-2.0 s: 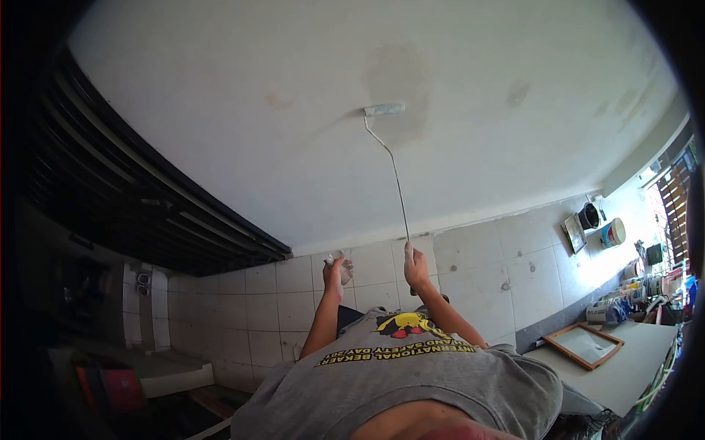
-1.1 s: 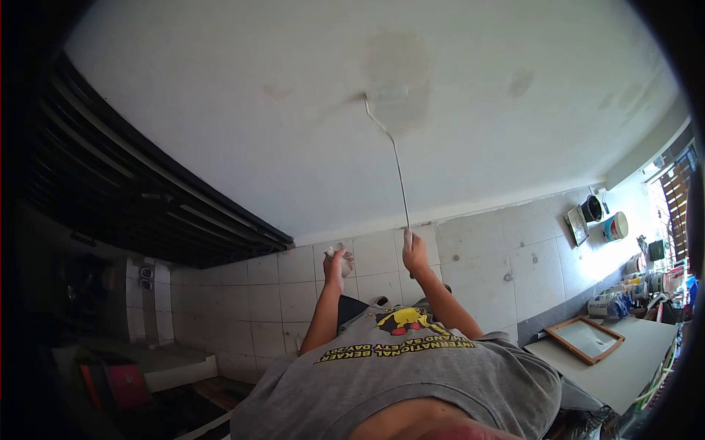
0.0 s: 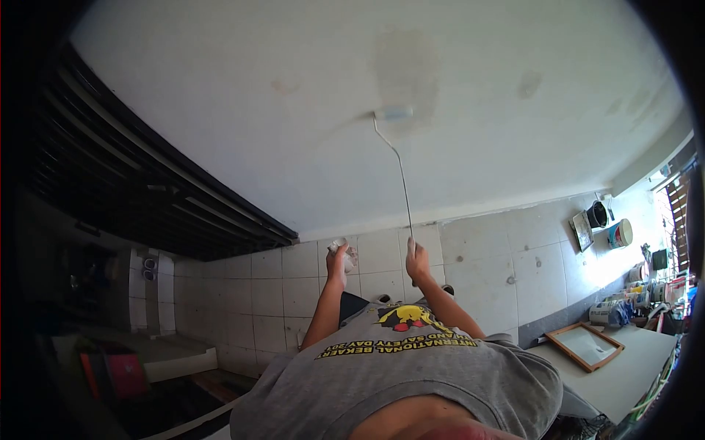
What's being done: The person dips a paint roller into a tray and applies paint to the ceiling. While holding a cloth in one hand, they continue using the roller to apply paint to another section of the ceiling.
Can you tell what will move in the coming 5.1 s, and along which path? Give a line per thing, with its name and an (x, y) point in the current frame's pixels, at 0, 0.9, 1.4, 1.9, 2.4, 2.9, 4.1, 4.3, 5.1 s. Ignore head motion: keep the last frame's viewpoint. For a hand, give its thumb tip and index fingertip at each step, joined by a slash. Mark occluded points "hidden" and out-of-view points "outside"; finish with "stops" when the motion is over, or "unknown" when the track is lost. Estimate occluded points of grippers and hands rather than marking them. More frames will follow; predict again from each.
long-handled paint roller: (403, 176) (419, 145) (426, 150) (434, 157) (445, 166) (442, 167) (431, 145) (439, 109) (478, 157)
paint-stained scraper with cloth: (344, 253) (354, 251) (360, 258) (378, 255) (398, 250) (413, 249) (383, 251) (378, 251) (366, 251)
left hand: (346, 245)/(346, 244) (358, 242)/(358, 241) (362, 248)/(360, 247) (380, 243)/(378, 242) (401, 240)/(399, 241) (418, 241)/(415, 240) (385, 240)/(383, 240) (382, 244)/(380, 243) (370, 245)/(369, 244)
right hand: (411, 237)/(410, 251) (432, 217)/(427, 235) (442, 219)/(442, 234) (453, 223)/(450, 239) (466, 227)/(465, 243) (463, 225)/(462, 240) (444, 214)/(442, 228) (452, 181)/(449, 198) (460, 225)/(460, 245)

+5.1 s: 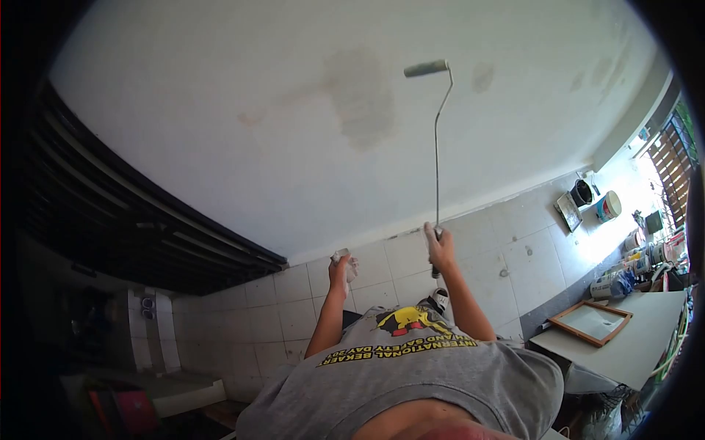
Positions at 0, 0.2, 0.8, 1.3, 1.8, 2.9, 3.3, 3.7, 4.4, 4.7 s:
long-handled paint roller: (436, 156) (425, 172) (385, 132) (383, 131) (386, 123) (559, 317) (572, 319) (585, 289) (614, 267) (634, 242)
paint-stained scraper with cloth: (345, 263) (334, 275) (338, 274) (344, 271) (356, 269) (519, 230) (547, 238) (581, 197) (612, 190) (615, 184)
left hand: (348, 256)/(347, 256) (338, 268)/(337, 267) (342, 267)/(341, 266) (348, 264)/(347, 263) (359, 263)/(360, 261) (528, 226)/(522, 222) (553, 232)/(550, 235) (585, 191)/(584, 199) (613, 186)/(612, 191) (617, 180)/(615, 184)
right hand: (428, 224)/(432, 243) (429, 235)/(430, 249) (400, 202)/(401, 202) (391, 201)/(396, 205) (397, 193)/(402, 199) (548, 319)/(542, 329) (564, 315)/(557, 321) (583, 287)/(579, 290) (614, 263)/(612, 264) (630, 238)/(628, 242)

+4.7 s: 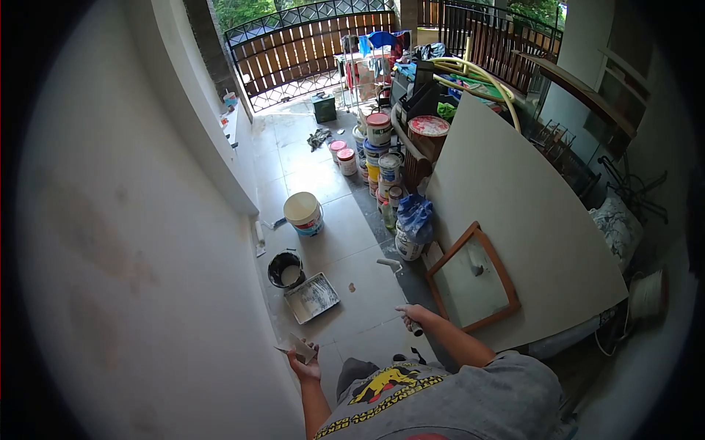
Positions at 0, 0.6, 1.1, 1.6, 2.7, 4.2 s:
long-handled paint roller: (403, 294) (290, 240) (267, 201) (292, 204) (283, 225) (310, 286)
paint-stained scraper with cloth: (298, 349) (283, 258) hidden hidden (296, 225) (346, 281)
left hand: (291, 348)/(296, 339) (277, 256)/(290, 253) (270, 216)/(280, 216) (266, 222)/(275, 215) (287, 222)/(291, 215) (341, 284)/(345, 283)
right hand: (396, 308)/(403, 316) (292, 258)/(298, 266) (268, 211)/(267, 209) (244, 180)/(240, 186) (309, 223)/(315, 225) (327, 273)/(329, 274)

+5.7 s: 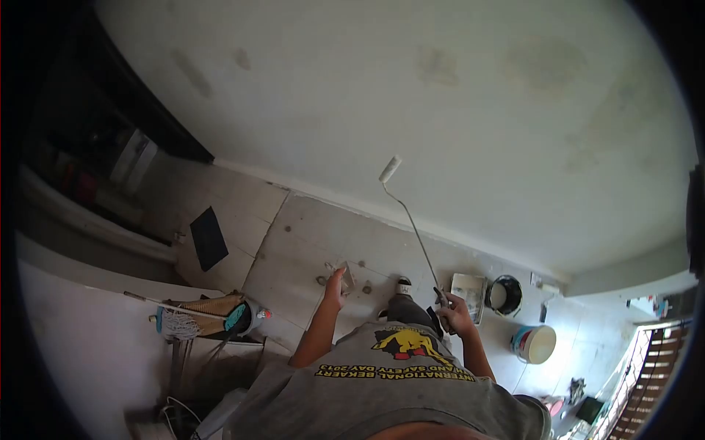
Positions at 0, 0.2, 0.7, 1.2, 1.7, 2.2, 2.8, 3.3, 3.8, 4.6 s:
long-handled paint roller: (419, 238) (349, 211) (242, 103) (243, 100) (255, 117) (251, 110) (247, 107) (237, 112) (232, 109) (225, 102)
paint-stained scraper with cloth: (342, 277) (320, 277) (261, 264) (242, 238) (195, 195) (213, 171) (207, 168) (200, 180) (204, 175) (204, 173)
left hand: (342, 268)/(347, 270) (319, 269)/(325, 269) (253, 252)/(259, 252) (234, 231)/(241, 233) (191, 187)/(197, 190) (213, 164)/(221, 168) (207, 160)/(214, 165) (202, 173)/(208, 178) (204, 170)/(210, 173) (205, 167)/(211, 170)
right hand: (439, 312)/(439, 306) (396, 284)/(398, 272) (283, 169)/(287, 160) (262, 149)/(268, 149) (247, 167)/(250, 178) (239, 157)/(242, 166) (226, 156)/(228, 163) (218, 159)/(220, 168) (215, 155)/(218, 164) (208, 149)/(211, 159)

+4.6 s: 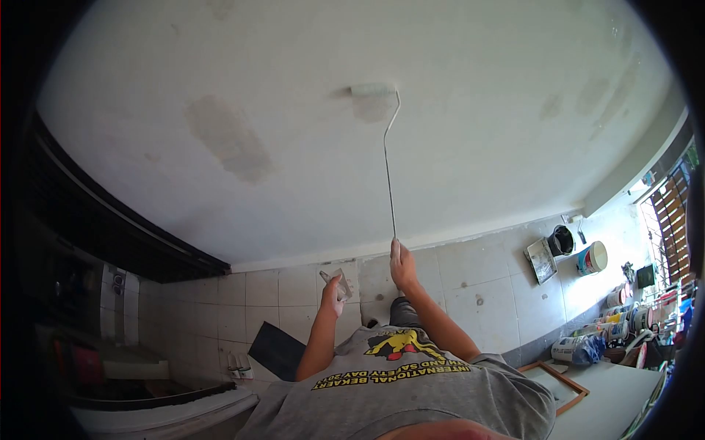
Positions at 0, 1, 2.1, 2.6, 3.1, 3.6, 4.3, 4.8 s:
long-handled paint roller: (388, 167) (385, 159) (384, 178) (385, 188) (387, 189) (387, 189) (386, 170) (387, 167)
right hand: (397, 241)/(395, 254) (393, 236)/(391, 246) (392, 248)/(390, 254) (393, 254)/(391, 261) (395, 256)/(393, 263) (396, 257)/(395, 264) (397, 247)/(395, 257) (397, 243)/(395, 254)

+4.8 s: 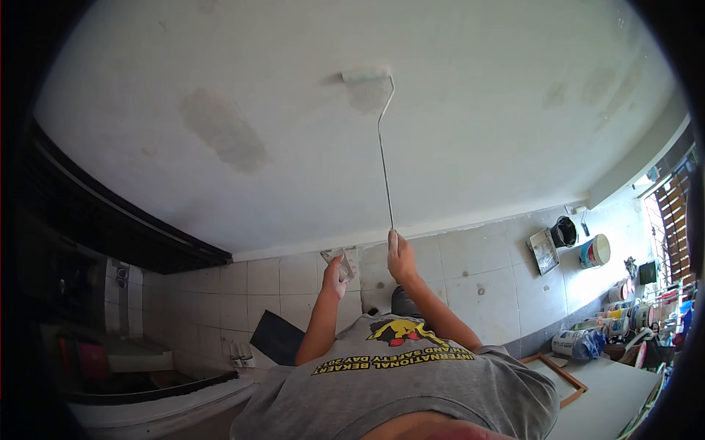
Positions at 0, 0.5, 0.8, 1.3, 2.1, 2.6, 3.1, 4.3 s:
long-handled paint roller: (382, 155) (382, 163) (382, 159) (380, 158) (383, 163) (384, 168) (384, 166) (385, 175)
right hand: (393, 233)/(391, 243) (394, 237)/(392, 246) (394, 232)/(392, 239) (387, 230)/(386, 243) (390, 230)/(392, 255) (390, 236)/(391, 261) (391, 234)/(393, 262) (394, 238)/(397, 263)

